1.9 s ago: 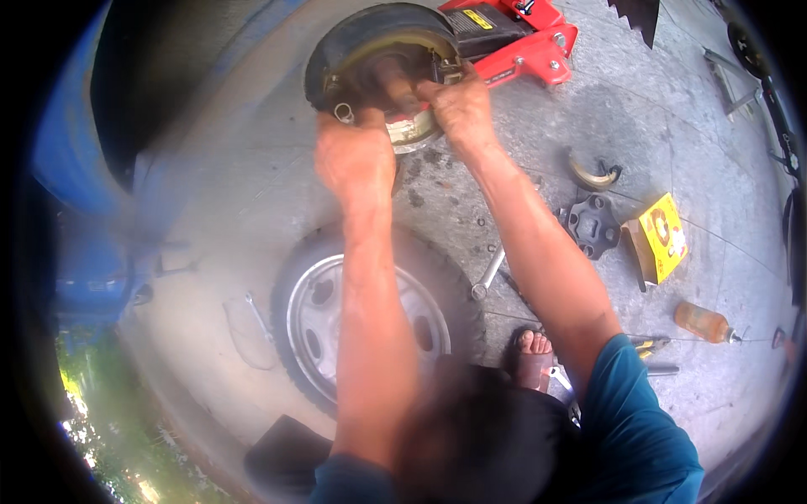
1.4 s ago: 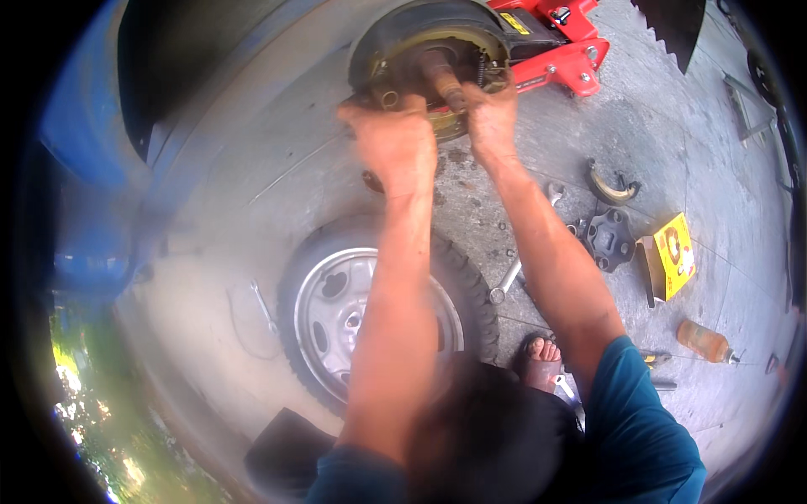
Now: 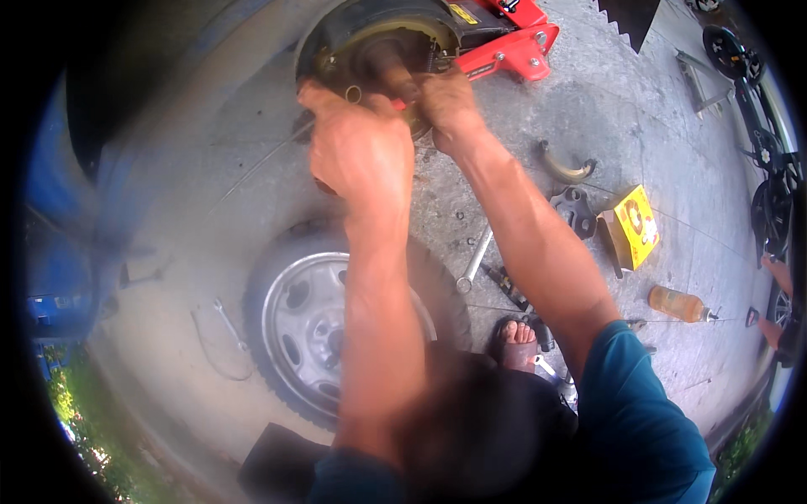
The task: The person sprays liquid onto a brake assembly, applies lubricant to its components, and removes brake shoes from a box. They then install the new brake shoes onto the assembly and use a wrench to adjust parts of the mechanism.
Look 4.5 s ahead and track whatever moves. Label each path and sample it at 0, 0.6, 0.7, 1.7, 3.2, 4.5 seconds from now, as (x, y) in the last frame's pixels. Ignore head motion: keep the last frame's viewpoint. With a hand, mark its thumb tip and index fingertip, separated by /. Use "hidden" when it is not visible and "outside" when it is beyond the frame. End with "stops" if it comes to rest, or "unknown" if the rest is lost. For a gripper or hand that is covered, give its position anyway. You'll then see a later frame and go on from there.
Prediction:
curved olive-yellow brake shoe: (411, 120) (391, 114) (384, 114) (405, 101) (350, 101) (380, 88)
left hand: (372, 97)/(313, 90) (378, 112)/(328, 102) (372, 105)/(326, 98) (381, 91)/(337, 84) (318, 96)/(344, 76) (372, 80)/(340, 77)
right hand: (402, 85)/(412, 64) (401, 77)/(420, 50) (395, 73)/(420, 44) (419, 74)/(440, 45) (342, 120)/(346, 82) (378, 118)/(364, 77)

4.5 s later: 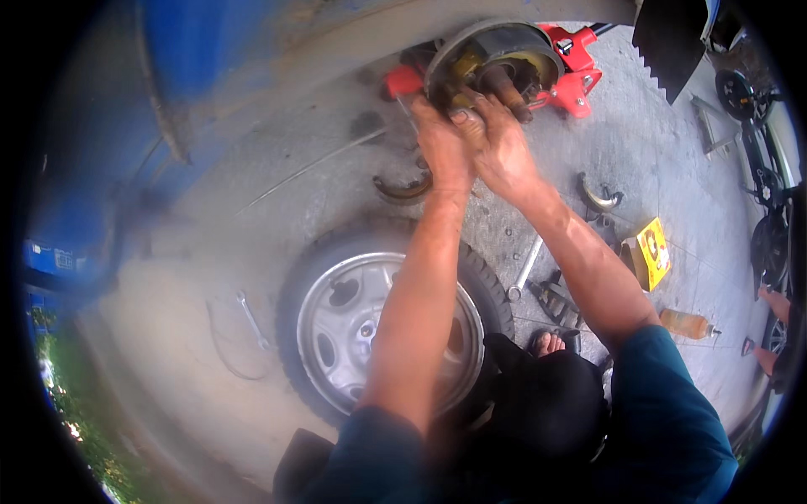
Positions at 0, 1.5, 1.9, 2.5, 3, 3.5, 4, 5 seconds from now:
curved olive-yellow brake shoe: (472, 103) (477, 98) (477, 96) (481, 99) (492, 108) (502, 118) (474, 120) (474, 129)
left hand: (468, 94)/(430, 85) (490, 94)/(448, 83) (445, 92)/(451, 75) (484, 100)/(452, 79) (468, 99)/(443, 81) (478, 225)/(462, 211) (464, 113)/(438, 106) (480, 95)/(454, 82)
right hand: (469, 129)/(459, 90) (464, 103)/(468, 97) (455, 107)/(470, 96) (457, 110)/(479, 88) (442, 119)/(451, 90) (454, 139)/(468, 123) (453, 140)/(446, 121) (526, 69)/(482, 67)

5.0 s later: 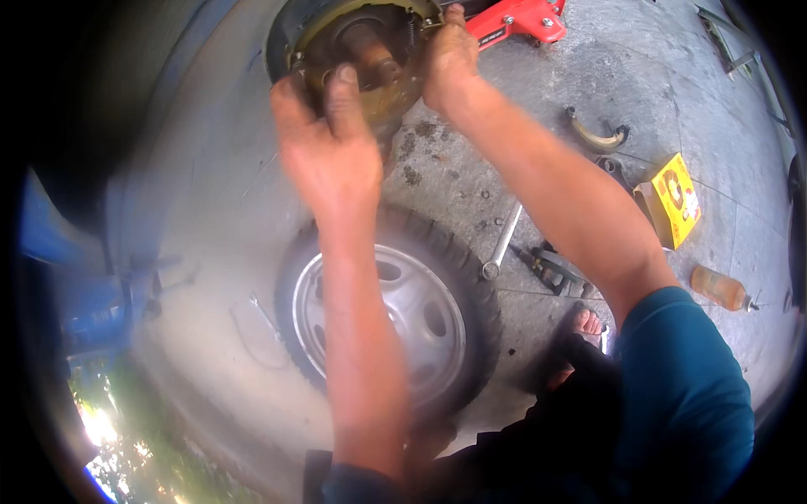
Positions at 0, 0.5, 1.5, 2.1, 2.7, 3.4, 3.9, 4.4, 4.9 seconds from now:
curved olive-yellow brake shoe: (388, 101) (382, 100) (383, 97) (380, 95) (389, 106) (374, 106) (365, 105) (368, 117) (349, 114)
left hand: (343, 74)/(317, 71) (351, 86)/(337, 84) (348, 92)/(322, 99) (344, 83)/(320, 98) (347, 104)/(342, 110) (352, 94)/(357, 94) (352, 90)/(352, 100) (361, 95)/(357, 102) (356, 83)/(331, 75)
right hand: (451, 6)/(404, 20) (464, 8)/(424, 18) (388, 40)/(406, 28) (378, 58)/(404, 45) (392, 55)/(396, 41) (389, 52)/(404, 28) (396, 55)/(417, 20) (395, 58)/(425, 20) (391, 44)/(422, 7)

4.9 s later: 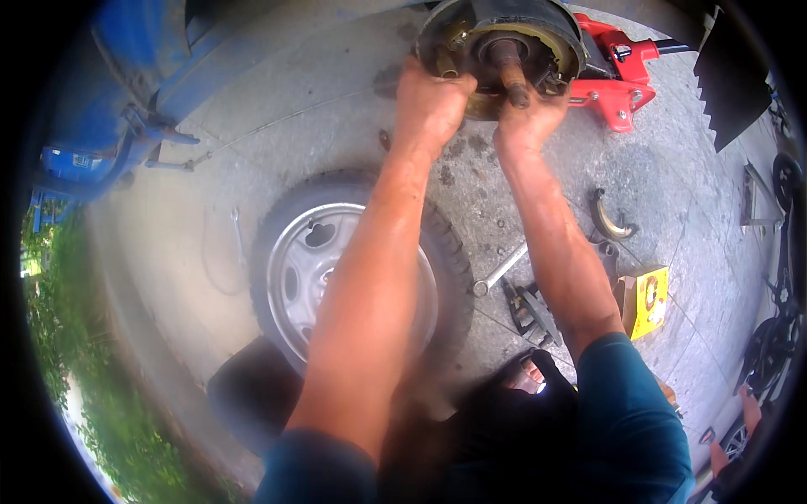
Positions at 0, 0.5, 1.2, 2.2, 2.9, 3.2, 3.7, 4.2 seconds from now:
curved olive-yellow brake shoe: (484, 107) (483, 97) (473, 92) stops
large silver combination wrench: (517, 255) (517, 255) (518, 222) hidden (423, 133) (401, 87) (419, 62) (431, 40)
left hand: (468, 76)/(446, 56) (466, 68)/(462, 71) (479, 261)/(475, 234) (344, 137)/(347, 125) (338, 122)/(346, 106) (333, 115)/(340, 102) (324, 80)/(335, 61) (332, 63)/(351, 43)
right hand: (514, 65)/(553, 52) (509, 108)/(546, 75) (602, 264)/(606, 254) (582, 310)/(587, 298) (584, 307)/(587, 295) (578, 298)/(581, 289) (566, 287)/(569, 277) (570, 295)/(572, 286)

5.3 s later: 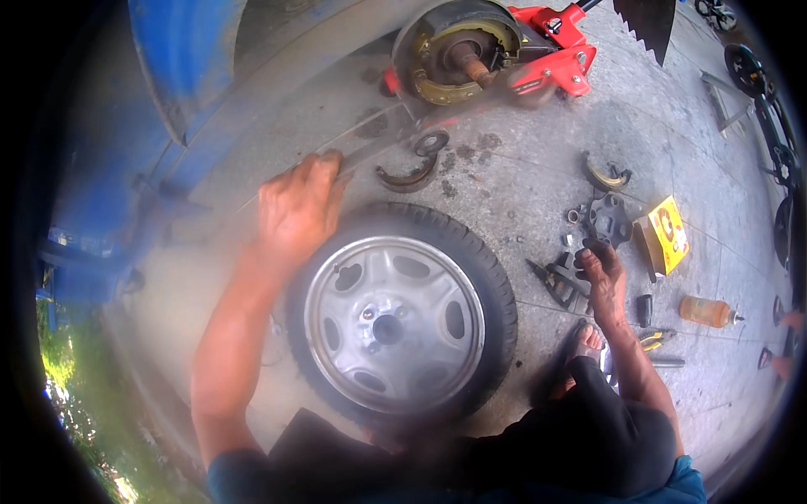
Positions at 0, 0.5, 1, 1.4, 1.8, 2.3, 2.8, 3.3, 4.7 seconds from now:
large silver combination wrench: (422, 126) (418, 164) (423, 196) (506, 220) (511, 188) (515, 156) (578, 199) (624, 269) (624, 269)
left hand: (340, 178)/(340, 158) (328, 181)/(329, 170) (408, 246)/(393, 235) (519, 261)/(530, 275) (533, 228)/(538, 235) (529, 191)/(543, 214) (534, 284)/(528, 271) (515, 252)/(511, 240) (390, 270)/(388, 263)
right hand: (588, 251)/(585, 246) (579, 257)/(579, 250) (573, 247)/(569, 243) (512, 172)/(494, 199) (516, 135)/(512, 165) (522, 94)/(519, 123) (585, 179)/(573, 199) (608, 236)/(612, 227) (611, 214)/(614, 201)

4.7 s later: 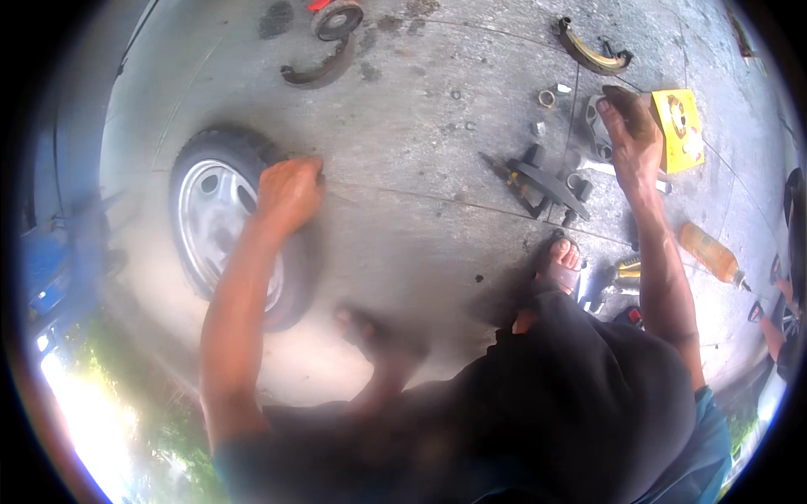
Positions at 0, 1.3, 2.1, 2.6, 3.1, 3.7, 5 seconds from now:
left hand: (314, 184)/(313, 174) (500, 180)/(512, 157) (484, 172)/(501, 146) (503, 196)/(539, 161) (415, 205)/(442, 165) (322, 222)/(313, 182) (310, 202)/(260, 181)
right hand: (603, 105)/(608, 88) (610, 165)/(610, 143) (629, 186)/(637, 166) (629, 313)/(639, 306) (617, 248)/(629, 235) (572, 127)/(582, 101) (542, 102)/(528, 68)

